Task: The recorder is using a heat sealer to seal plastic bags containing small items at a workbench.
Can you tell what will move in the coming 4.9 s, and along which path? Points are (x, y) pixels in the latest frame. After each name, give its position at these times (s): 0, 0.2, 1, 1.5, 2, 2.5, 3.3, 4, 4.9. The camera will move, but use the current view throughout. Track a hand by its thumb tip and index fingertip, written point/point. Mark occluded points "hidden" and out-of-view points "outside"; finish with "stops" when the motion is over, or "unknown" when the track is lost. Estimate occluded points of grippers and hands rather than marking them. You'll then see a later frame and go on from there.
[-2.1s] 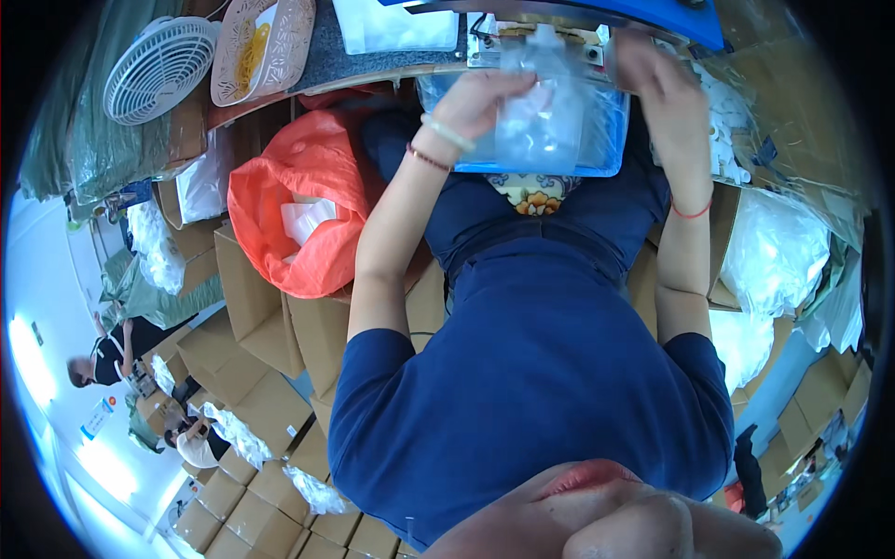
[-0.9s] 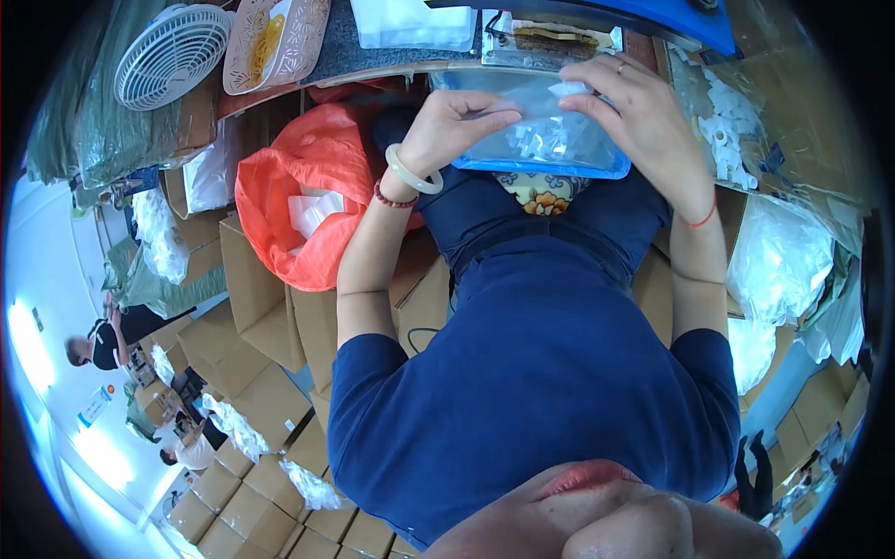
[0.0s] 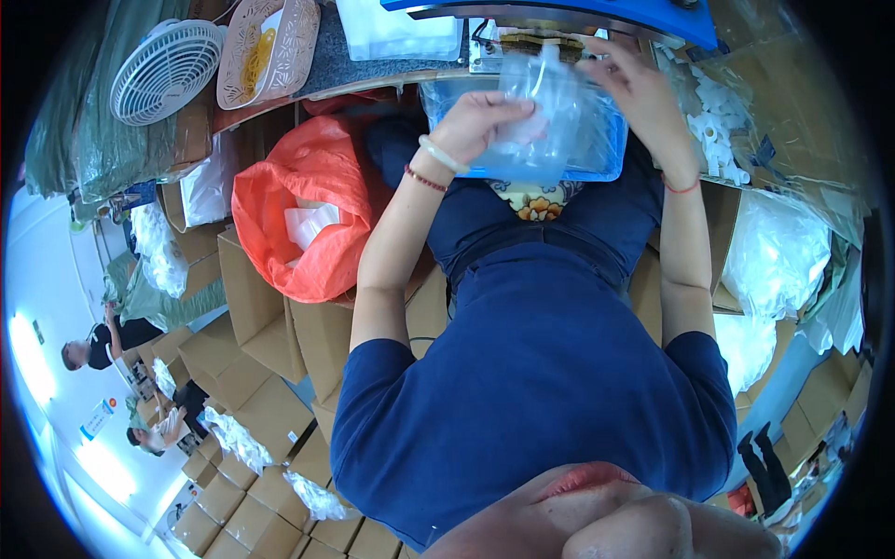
clear plastic pouch: (540, 117) (537, 102) (537, 99) hidden hidden hidden hidden hidden hidden
clear plastic pouch: hidden hidden (459, 76) (534, 132) (541, 100) (541, 100) hidden hidden hidden
clear plastic pouch: hidden hidden hidden hidden hidden (415, 63) (489, 92) (539, 108) (549, 101)
white plastic spout: hidden hidden (583, 121) (558, 95) hidden hidden hidden hidden hidden
white plastic spout: hidden hidden hidden hidden hidden hidden (583, 112) (540, 41) hidden
left hand: (529, 108)/(541, 111) (524, 71)/(538, 75) (443, 92)/(438, 83) (523, 135)/(530, 133) (489, 66)/(490, 59) (418, 72)/(421, 57) (471, 102)/(471, 91) (523, 92)/(537, 95) (426, 24)/outside
right hand: (596, 74)/(594, 54) (682, 106)/(684, 85) (578, 128)/(583, 107) (566, 102)/(561, 75) (685, 108)/(688, 97) (704, 136)/(705, 119) (571, 125)/(570, 97) (608, 73)/(610, 53) (688, 83)/(686, 64)

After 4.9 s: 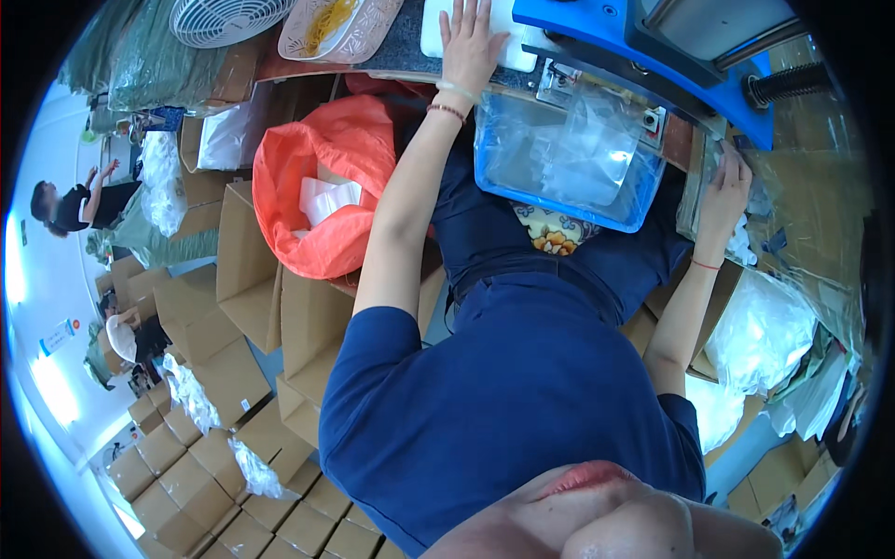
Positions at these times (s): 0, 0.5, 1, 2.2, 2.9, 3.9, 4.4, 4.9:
clear plastic pouch: hidden (506, 89) (481, 78) (596, 147) (597, 148) hidden hidden hidden
clear plastic pouch: hidden hidden hidden hidden (540, 124) (590, 147) (590, 147) hidden
clear plastic pouch: hidden hidden hidden hidden hidden hidden (519, 101) (577, 171)
white plastic spout: hidden (631, 164) (618, 148) hidden (613, 94) hidden hidden hidden
white plastic spout: hidden hidden hidden hidden hidden hidden (610, 163) (615, 131)
left hand: (500, 41)/(484, 3) (493, 100)/(497, 89) (484, 80)/(489, 72) (574, 109)/(576, 108) (528, 130)/(525, 118) (528, 79)/(523, 64) (509, 116)/(504, 102) (574, 162)/(581, 163)
right hand: (722, 162)/(725, 145) (640, 173)/(643, 155) (617, 165)/(621, 146) (708, 180)/(716, 170) (617, 167)/(624, 141) (713, 161)/(719, 142) (615, 175)/(619, 155) (625, 149)/(622, 125)

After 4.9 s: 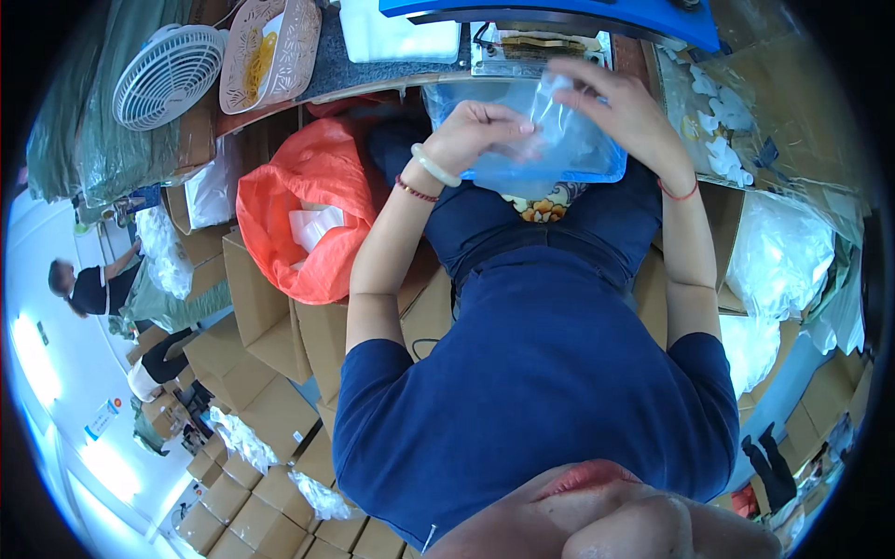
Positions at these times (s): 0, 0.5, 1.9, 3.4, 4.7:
clear plastic pouch: (534, 133) (544, 103) hidden hidden hidden
left hand: (526, 126)/(536, 124) (465, 54)/(458, 41) (502, 67)/(507, 65) (540, 104)/(551, 105) (440, 47)/(436, 41)
right hand: (571, 97)/(563, 73) (682, 96)/(686, 79) (687, 88)/(693, 77) (611, 75)/(608, 60) (676, 75)/(681, 68)

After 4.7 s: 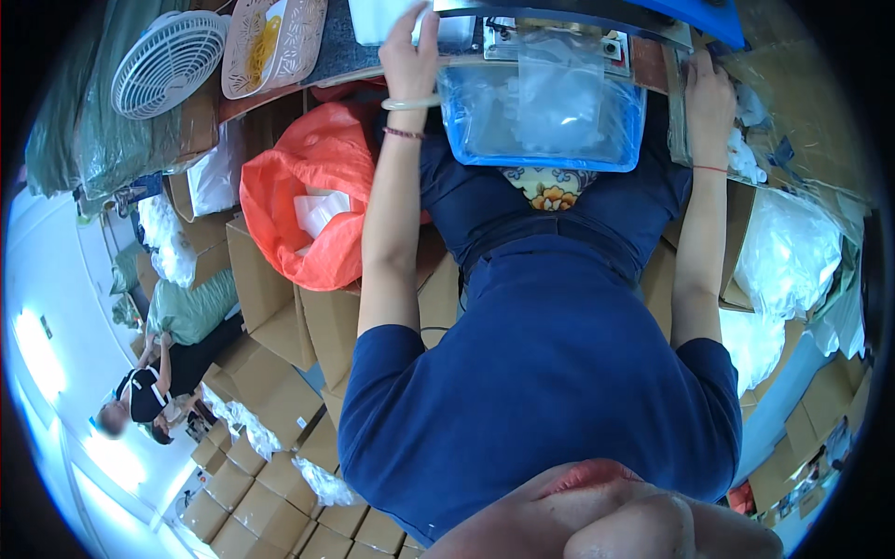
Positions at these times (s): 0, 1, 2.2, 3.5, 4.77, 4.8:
clear plastic pouch: hidden (473, 61) (559, 92) hidden hidden hidden
white plastic spout: hidden hidden hidden (578, 80) (560, 30) (560, 30)
left hand: (453, 32)/(449, 25) (459, 78)/(459, 66) (455, 37)/(449, 21) (533, 105)/(535, 91) (484, 87)/(479, 77) (490, 90)/(485, 80)
right hand: (691, 69)/(695, 62) (577, 140)/(577, 117) (698, 83)/(702, 65) (583, 87)/(582, 62) (585, 108)/(582, 87) (582, 101)/(579, 78)

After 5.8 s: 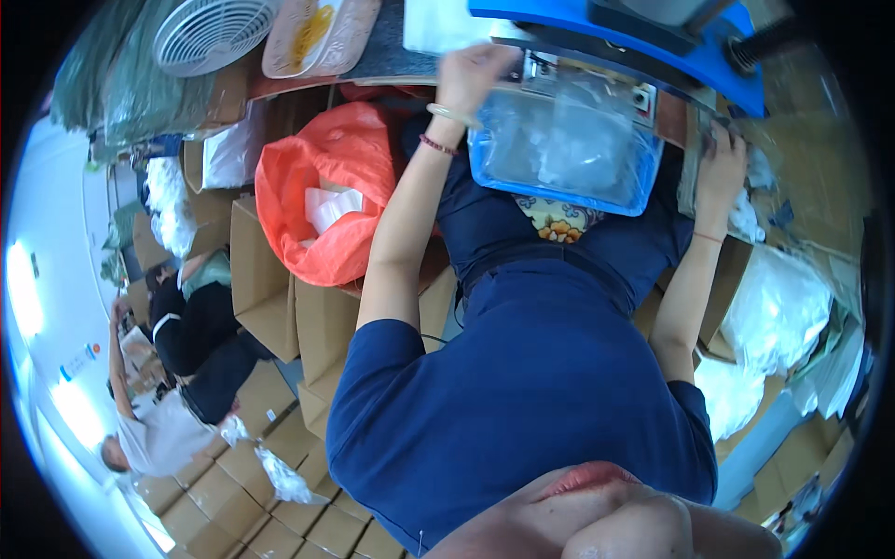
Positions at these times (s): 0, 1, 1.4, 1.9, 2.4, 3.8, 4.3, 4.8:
clear plastic pouch: hidden (469, 83) (513, 94) (470, 76) (516, 110) (582, 129) stops
clear plastic pouch: hidden hidden hidden hidden hidden hidden (461, 55) (475, 80)
white plastic spout: hidden (688, 136) (606, 116) (600, 143) (584, 159) hidden hidden hidden
left hand: (517, 61)/(511, 52) (488, 90)/(487, 79) (506, 104)/(502, 94) (480, 83)/(481, 75) (505, 122)/(506, 110) (496, 70)/(485, 43) (477, 63)/(477, 55) (478, 84)/(483, 72)
right hand: (713, 137)/(718, 120) (687, 145)/(694, 129) (611, 137)/(615, 110) (604, 147)/(603, 130) (588, 168)/(587, 149) (715, 141)/(722, 128) (710, 131)/(725, 127) (719, 143)/(728, 130)

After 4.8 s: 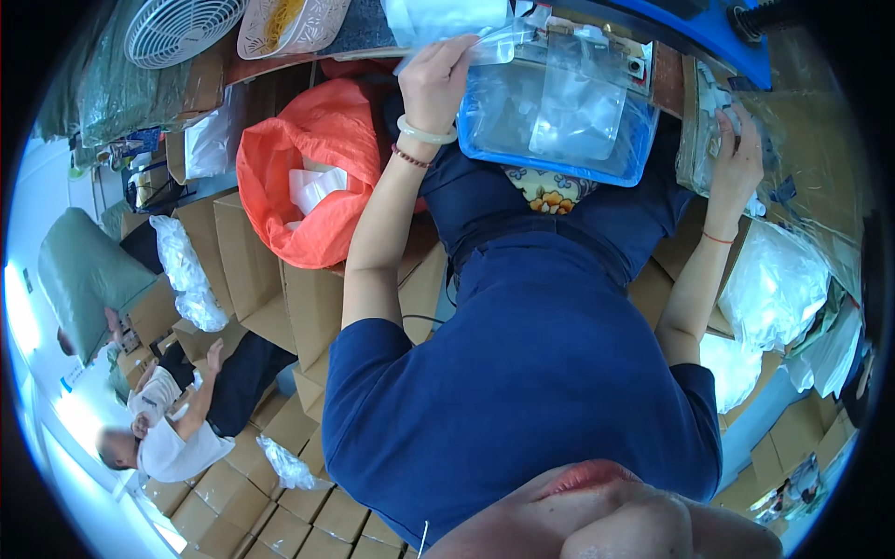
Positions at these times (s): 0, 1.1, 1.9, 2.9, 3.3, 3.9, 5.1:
clear plastic pouch: (464, 49) (566, 127) (580, 101) hidden hidden hidden hidden
clear plastic pouch: hidden hidden (441, 45) (480, 53) (549, 92) (580, 102) (581, 102)
white plastic spout: (729, 119) (597, 72) hidden hidden hidden hidden hidden
white plastic spout: hidden hidden (725, 111) (602, 108) (613, 79) (591, 36) (597, 39)
left hand: (468, 52)/(473, 39) (567, 120)/(577, 122) (457, 59)/(458, 42) (482, 63)/(478, 49) (535, 99)/(536, 88) (578, 77)/(589, 78) (515, 80)/(510, 69)
right hand: (720, 117)/(730, 105) (623, 98)/(623, 79) (722, 116)/(727, 97) (595, 124)/(598, 102) (604, 95)/(608, 66) (701, 101)/(704, 83) (605, 102)/(612, 73)

